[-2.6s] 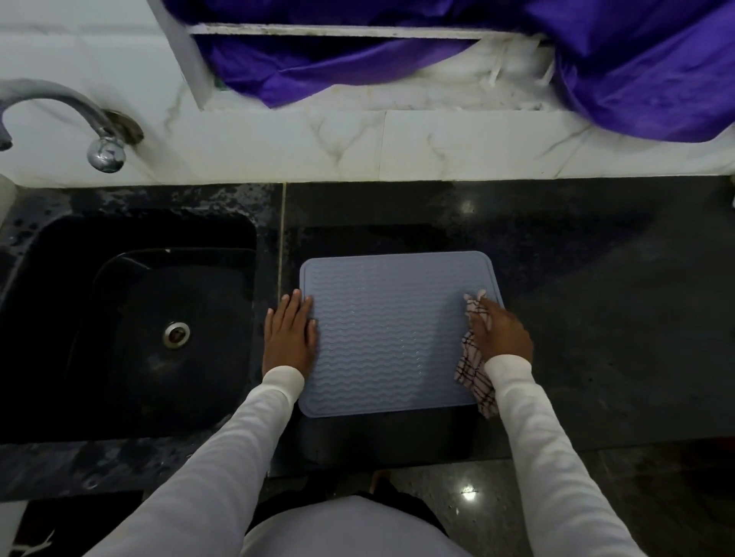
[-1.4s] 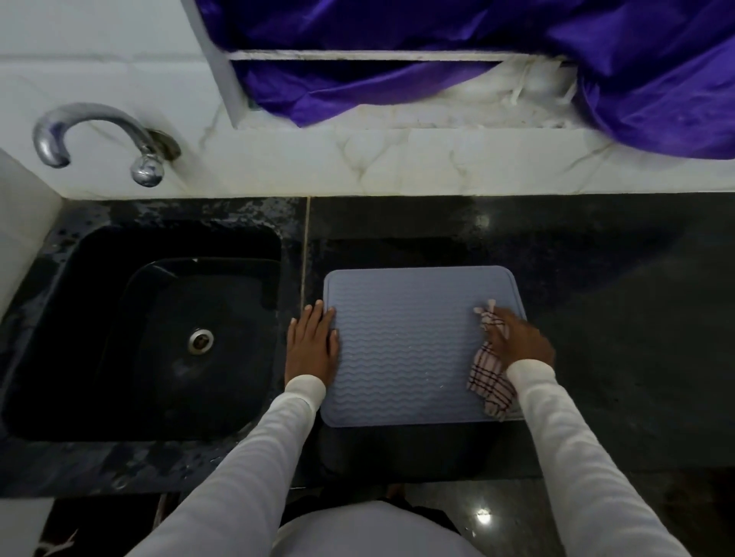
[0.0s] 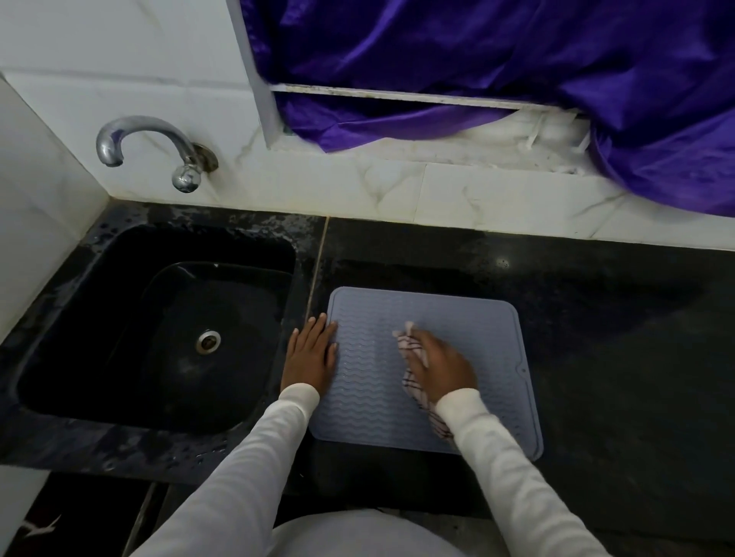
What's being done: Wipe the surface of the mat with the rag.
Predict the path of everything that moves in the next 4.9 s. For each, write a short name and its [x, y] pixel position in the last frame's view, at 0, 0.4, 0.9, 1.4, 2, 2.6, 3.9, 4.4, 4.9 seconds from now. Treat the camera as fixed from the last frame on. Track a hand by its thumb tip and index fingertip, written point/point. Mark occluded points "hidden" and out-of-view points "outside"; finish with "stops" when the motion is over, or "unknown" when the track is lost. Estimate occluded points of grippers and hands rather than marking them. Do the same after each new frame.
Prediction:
checkered rag: [416, 377] [371, 386] [443, 404] [502, 414] [404, 392] [394, 433] [384, 425] [394, 442] [494, 452]
right hand: [408, 350]/[410, 327] [365, 371]/[367, 349] [439, 364]/[446, 350] [507, 368]/[520, 370] [397, 366]/[403, 344] [389, 386]/[401, 364] [373, 402]/[384, 373] [389, 395]/[400, 378] [498, 397]/[516, 397]

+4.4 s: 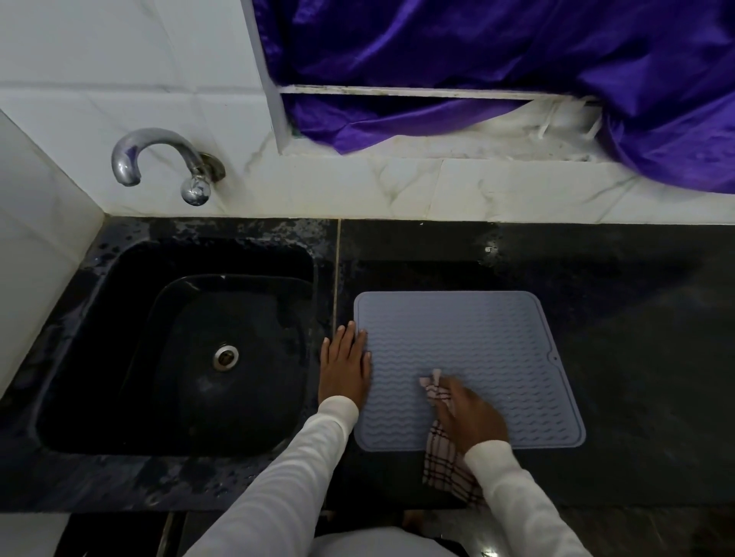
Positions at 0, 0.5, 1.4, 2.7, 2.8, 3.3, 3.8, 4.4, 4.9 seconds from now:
checkered rag: [443, 443] [541, 442] [404, 445] [550, 439] [549, 437] [424, 438] [458, 448] [535, 438] [549, 441]
right hand: [432, 397]/[438, 378] [539, 388]/[554, 386] [392, 399]/[399, 384] [548, 386]/[564, 388] [549, 382]/[564, 386] [408, 395]/[414, 377] [444, 399]/[452, 391] [531, 387]/[542, 378] [546, 393]/[565, 395]

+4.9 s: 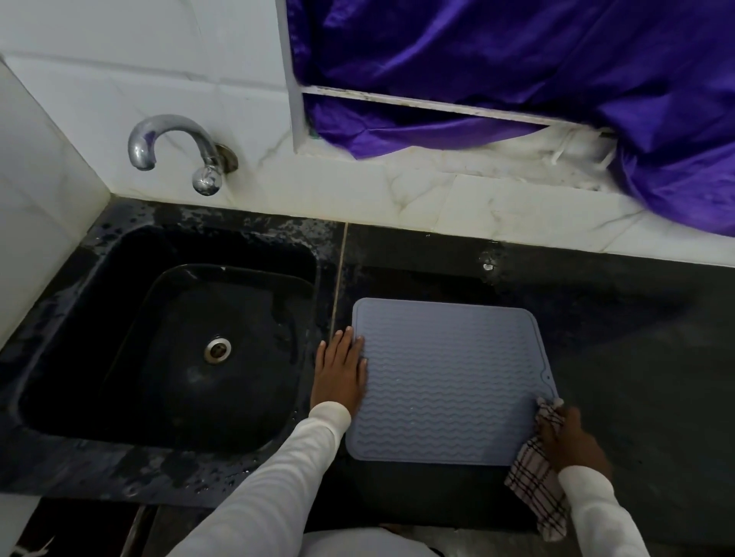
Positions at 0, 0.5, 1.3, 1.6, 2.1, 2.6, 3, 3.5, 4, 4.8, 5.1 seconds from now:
checkered rag: [537, 466] [365, 450] [553, 485] [547, 479] [376, 486] [515, 496] [555, 499] [433, 394] [382, 347] [379, 361] [385, 355]
left hand: [363, 359]/[359, 335] [362, 360]/[358, 342] [363, 360]/[358, 338] [362, 360]/[357, 337] [361, 360]/[357, 337] [362, 361]/[358, 339] [365, 363]/[359, 338] [356, 356]/[356, 328] [356, 352]/[351, 314] stops
right hand: [539, 418]/[557, 421] [358, 427]/[364, 402] [552, 431]/[567, 427] [545, 427]/[561, 417] [367, 444]/[372, 419] [505, 442]/[515, 430] [558, 446]/[570, 438] [427, 352]/[428, 334] [371, 300]/[381, 302] [357, 326]/[356, 323] [372, 306]/[375, 310]

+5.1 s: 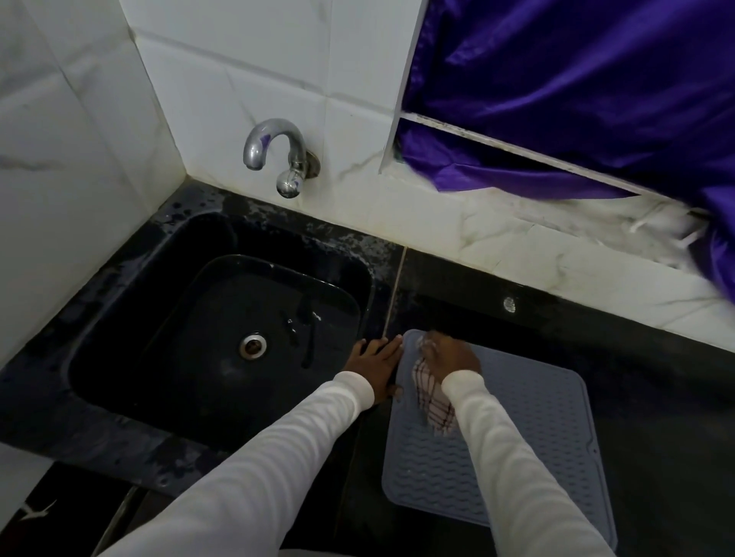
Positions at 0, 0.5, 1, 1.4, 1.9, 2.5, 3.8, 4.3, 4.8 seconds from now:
checkered rag: [431, 393] [413, 385] [422, 401] [409, 414] [413, 447] [385, 472] [390, 456] [397, 529] [391, 550]
left hand: [399, 385]/[403, 341] [399, 387]/[404, 341] [396, 386]/[405, 343] [396, 381]/[402, 343] [396, 384]/[401, 343] [398, 384]/[401, 344] [398, 384]/[408, 349] [397, 384]/[408, 350] [412, 406]/[412, 372]
right hand: [427, 340]/[426, 343] [412, 335]/[415, 339] [406, 353]/[407, 352] [402, 390]/[402, 384] [410, 413]/[407, 403] [393, 449]/[401, 431] [394, 437]/[403, 415] [396, 522]/[388, 497] [396, 533]/[400, 520]

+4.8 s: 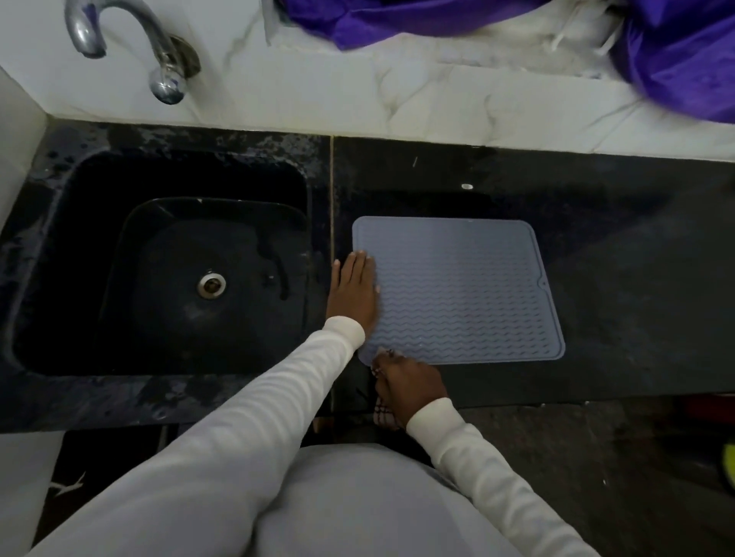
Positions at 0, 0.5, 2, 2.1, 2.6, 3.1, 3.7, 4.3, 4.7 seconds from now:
checkered rag: [382, 399] [449, 387] [542, 268] [530, 258] [522, 255] [530, 259] [535, 280] [539, 293] [534, 294]
left hand: [374, 285]/[366, 255] [387, 292]/[366, 262] [392, 291]/[369, 262] [392, 291]/[369, 263] [460, 269]/[463, 240] [505, 258]/[507, 228] stops
right hand: [384, 385]/[385, 376] [447, 372]/[430, 350] [541, 237]/[538, 233] [530, 230]/[525, 222] [527, 232]/[524, 224] [533, 240]/[536, 228] [534, 268]/[541, 246] [542, 277]/[546, 259] [534, 286]/[542, 264]

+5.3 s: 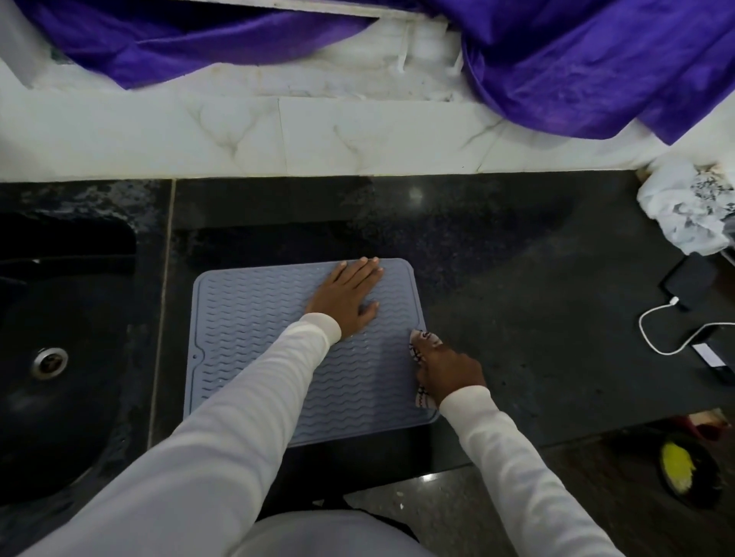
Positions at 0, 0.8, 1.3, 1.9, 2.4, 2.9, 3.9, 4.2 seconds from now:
checkered rag: [420, 370] [433, 419] [424, 442] [403, 315] [402, 311] [414, 401] [377, 284] [396, 278]
right hand: [423, 359]/[413, 329] [429, 414]/[429, 376] [419, 441]/[431, 399] [408, 294]/[408, 271] [398, 316]/[409, 279] [413, 401]/[422, 367] [383, 270]/[381, 260] [395, 283]/[406, 259]

